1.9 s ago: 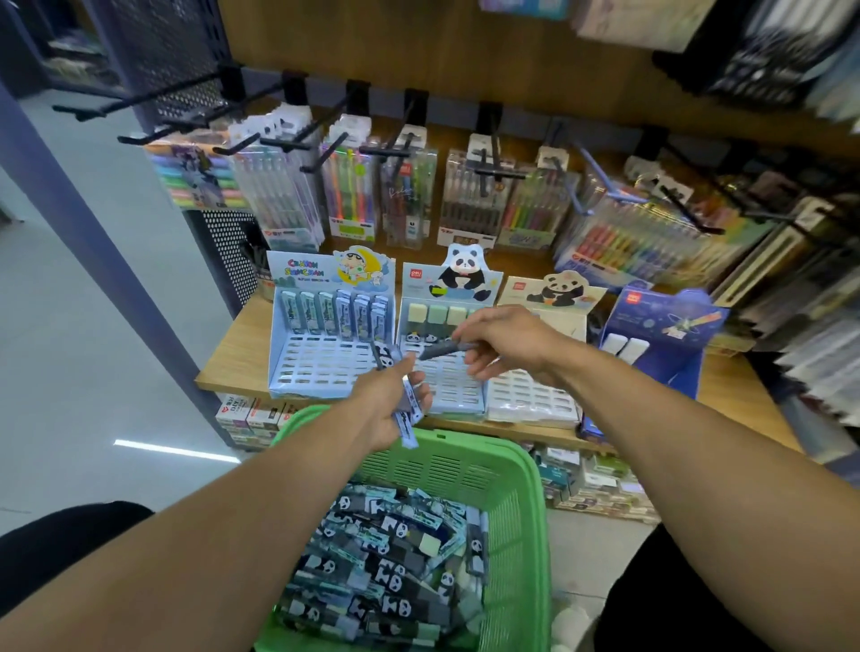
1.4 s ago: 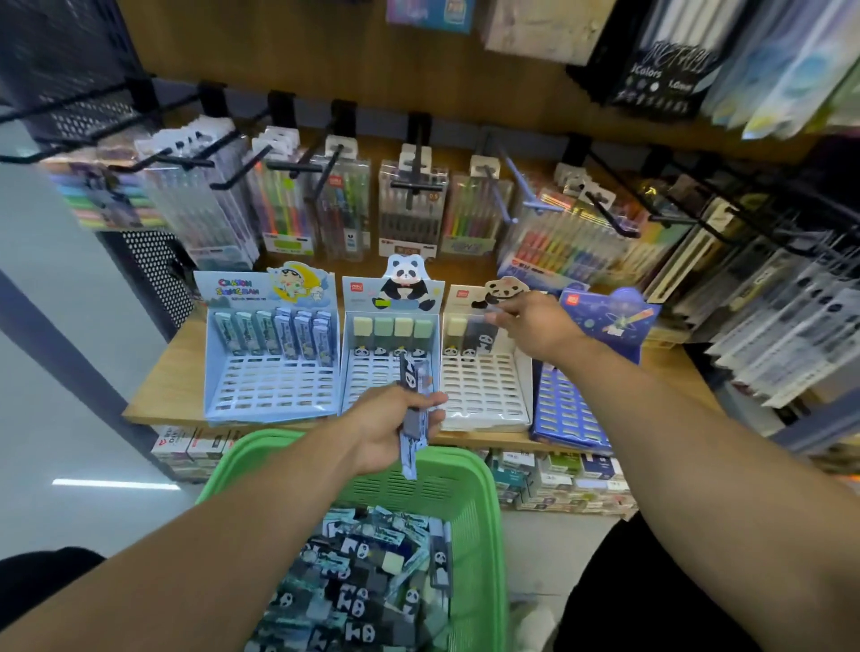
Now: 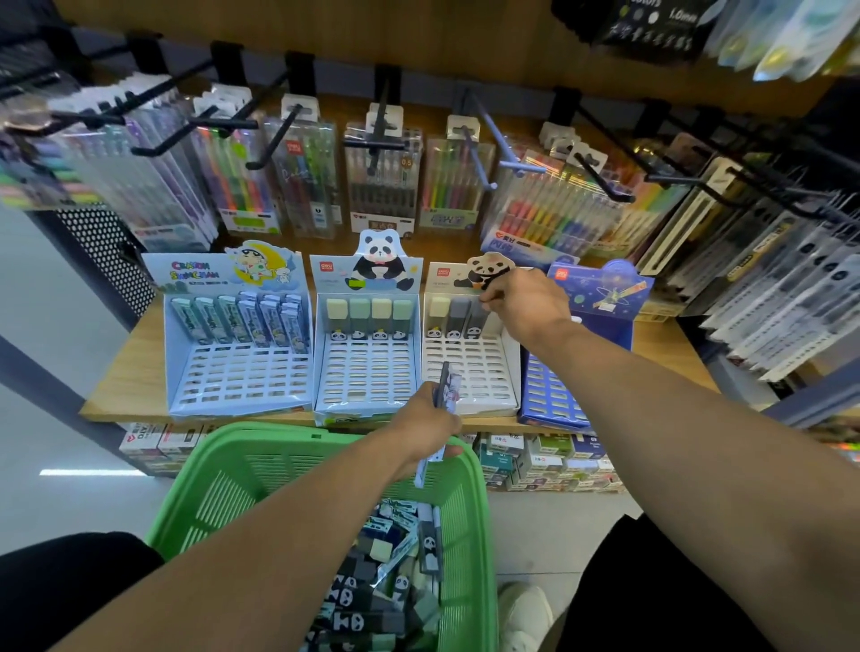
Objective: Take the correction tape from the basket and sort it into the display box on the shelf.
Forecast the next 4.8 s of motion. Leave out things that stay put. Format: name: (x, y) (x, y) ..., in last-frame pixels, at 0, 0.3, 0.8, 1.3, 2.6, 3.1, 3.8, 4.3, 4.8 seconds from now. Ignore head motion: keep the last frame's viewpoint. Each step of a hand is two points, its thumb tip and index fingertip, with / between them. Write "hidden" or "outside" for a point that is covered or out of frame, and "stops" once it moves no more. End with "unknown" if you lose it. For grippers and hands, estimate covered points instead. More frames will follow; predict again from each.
light blue cartoon correction tape: hidden hidden hidden (426, 386) (273, 325) stops
dark gray panda correction tape: (443, 387) (442, 381) (435, 373) (392, 357) (238, 402) (255, 404) (257, 397) (256, 396) (256, 357)
light blue cartoon correction tape: (423, 465) (431, 459) (432, 440) (407, 401) (258, 456) (271, 457) (274, 456) (269, 457) (286, 409)
left hand: (461, 423)/(457, 400) (462, 416)/(457, 396) (450, 392)/(450, 377) (405, 345)/(418, 349) (258, 401)/(259, 395) (264, 404)/(256, 397) (267, 402)/(267, 390) (270, 401)/(273, 388) (271, 360)/(286, 350)
right hand: (489, 300)/(481, 299) (486, 307)/(483, 302) (477, 305)/(472, 303) (427, 419)/(421, 377) (275, 318)/(267, 310) (273, 321)/(267, 318) (266, 306)/(265, 304) (277, 306)/(262, 301) (277, 385)/(294, 382)

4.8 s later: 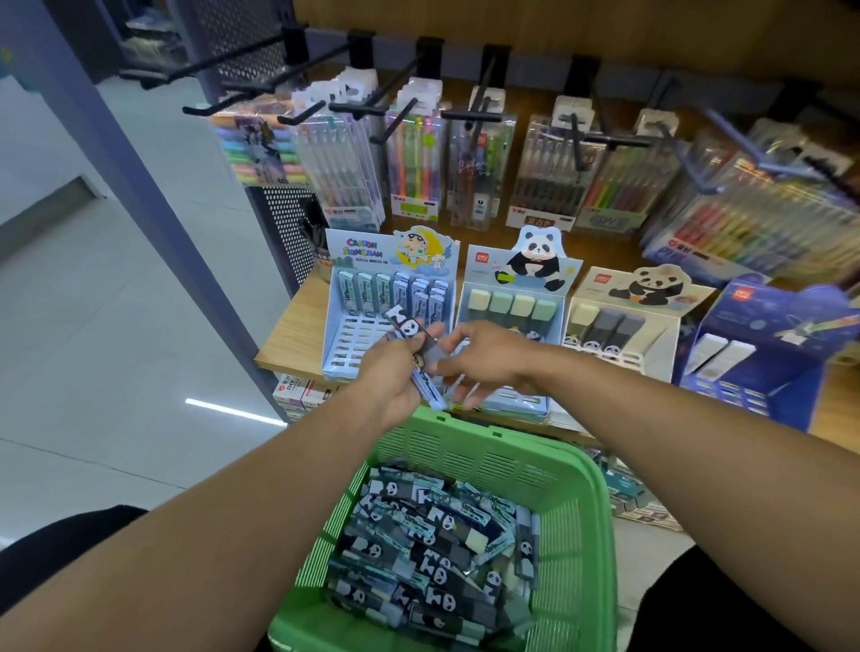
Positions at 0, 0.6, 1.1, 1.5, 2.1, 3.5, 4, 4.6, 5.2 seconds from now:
dark gray panda correction tape: (417, 336) (638, 333) (656, 335) (648, 335) stops
light blue cartoon correction tape: (427, 389) (494, 407) (514, 408) (536, 396) (530, 360) (404, 308) stops
left hand: (421, 341)/(433, 333) (496, 385)/(484, 359) (517, 389)/(517, 364) (528, 385)/(503, 373) (517, 363)/(508, 352) (415, 418)/(398, 354) (405, 423)/(398, 356) (425, 379)/(390, 309) (412, 351)/(418, 273)
right hand: (430, 366)/(445, 365) (655, 303)/(652, 302) (679, 331)/(674, 325) (674, 316)/(661, 311) (677, 317)/(664, 318) (405, 293)/(400, 292) (411, 287)/(403, 287) (449, 276)/(442, 274) (446, 298)/(439, 272)

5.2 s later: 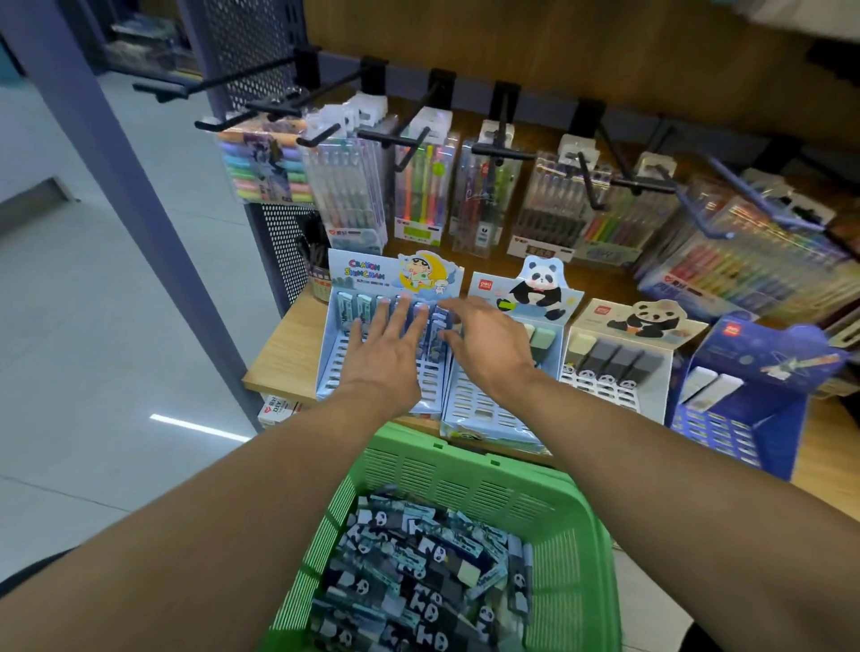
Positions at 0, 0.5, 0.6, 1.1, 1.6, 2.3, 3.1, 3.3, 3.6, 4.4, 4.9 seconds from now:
gray panda correction tape: hidden hidden hidden hidden hidden hidden hidden hidden (564, 434) (509, 337) (482, 334)
gray panda correction tape: hidden hidden hidden hidden hidden hidden (478, 464) (532, 439) (532, 383) (458, 402) (443, 410)
left hand: (410, 376)/(419, 297) (412, 369)/(419, 296) (410, 371)/(419, 298) (396, 356)/(414, 300) (410, 592)/(424, 566) (388, 634)/(394, 594) (533, 477)/(551, 499) (583, 445)/(622, 480) (579, 388)/(603, 399) (492, 401)/(498, 408) (473, 400)/(475, 402)
right hand: (447, 323)/(440, 297) (457, 329)/(446, 303) (459, 334)/(447, 300) (473, 343)/(466, 305) (470, 619)/(461, 579) outside/(431, 595) (491, 519)/(483, 525) (532, 474)/(536, 457) (589, 445)/(565, 380) (524, 325)/(511, 309) (494, 330)/(483, 332)

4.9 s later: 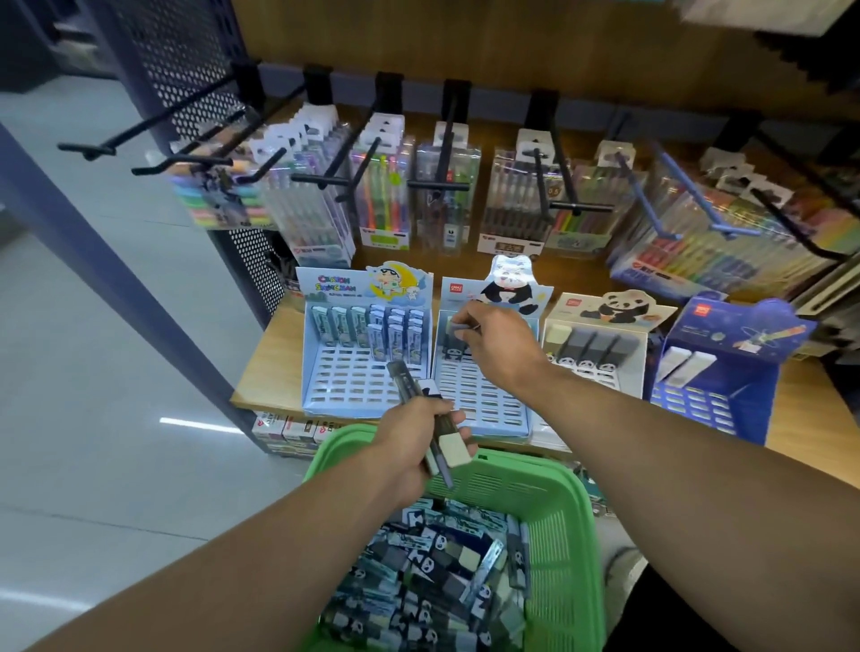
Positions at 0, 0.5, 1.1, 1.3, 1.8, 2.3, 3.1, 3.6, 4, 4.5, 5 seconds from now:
pale yellow-green panda correction tape: (447, 437) (449, 422) (458, 402) (463, 394) (504, 353) (480, 344) stops
gray panda correction tape: hidden hidden hidden hidden hidden hidden (460, 387) (445, 373) (511, 349) (501, 343) (496, 340)
mint green panda correction tape: hidden hidden hidden hidden hidden (434, 402) (427, 386) (410, 377) (410, 397) (443, 383) (450, 383)
gray panda correction tape: (422, 419) (421, 418) (430, 404) (434, 400) (427, 414) (444, 396) (402, 356) (385, 347) (386, 361) (416, 359) (426, 361)
left hand: (450, 407)/(453, 408) (447, 404)/(458, 408) (447, 375)/(445, 383) (451, 370)/(454, 378) (447, 377)/(447, 391) (450, 374)/(458, 378) (456, 370)/(455, 370) (437, 357)/(430, 352) (407, 362)/(417, 368) (439, 367)/(457, 380) (451, 370)/(457, 374)
right hand: (468, 332)/(458, 335) (465, 326)/(456, 324) (465, 344)/(484, 370) (466, 404)/(476, 395) (510, 344)/(517, 334) (494, 336)/(485, 334) (509, 346)/(485, 320) (447, 378)/(458, 383) (535, 343)/(533, 334) (516, 342)/(512, 340) (524, 340)/(505, 320)

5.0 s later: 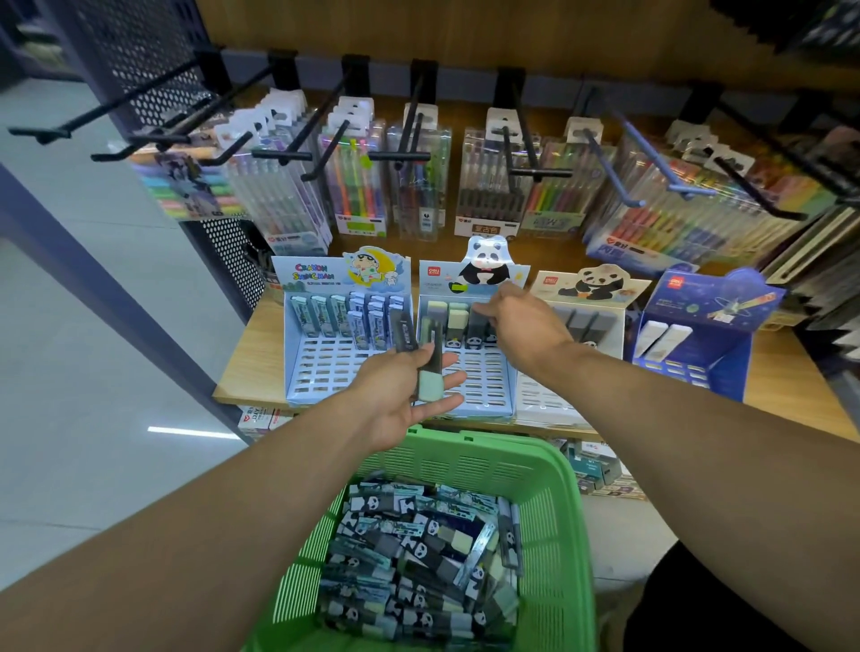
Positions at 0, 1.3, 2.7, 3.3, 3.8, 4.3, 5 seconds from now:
mint green panda correction tape: (430, 363) (501, 318) (497, 325) stops
gray panda correction tape: (406, 343) (418, 355) (448, 371) (493, 339) (551, 327) (539, 327) (534, 325)
left hand: (430, 350)/(438, 356) (418, 338)/(438, 349) (458, 370)/(429, 335) (494, 388)/(467, 359) (453, 456)/(455, 390) stops
right hand: (505, 321)/(485, 302) (508, 304)/(500, 295) (512, 319)/(501, 308) (527, 327)/(532, 316) (562, 320)/(556, 312) (546, 315)/(539, 313) (552, 321)/(545, 305)

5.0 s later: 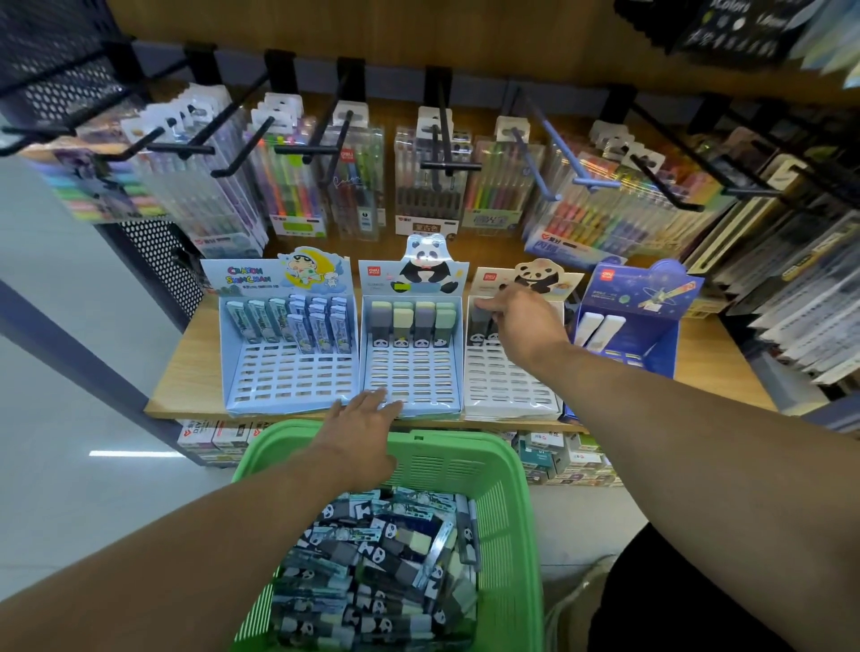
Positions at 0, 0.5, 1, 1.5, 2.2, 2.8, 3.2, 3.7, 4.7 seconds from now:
bunch of assorted correction tapes: hidden hidden hidden hidden hidden hidden (365, 556) (360, 579) (339, 600)
left hand: (397, 457)/(402, 392) (370, 417)/(368, 377) (370, 456)/(365, 381) (361, 459)/(348, 400) (349, 596)/(347, 568) (377, 591)/(376, 575) (372, 535)/(375, 561) (364, 527)/(376, 543) (359, 557)/(348, 576)
right hand: (495, 316)/(489, 301) (506, 323)/(486, 304) (508, 332)/(477, 303) (467, 452)/(439, 439) (396, 533)/(407, 483) (412, 543)/(409, 506) (390, 536)/(399, 524) (337, 579)/(345, 552) (400, 578)/(404, 548)

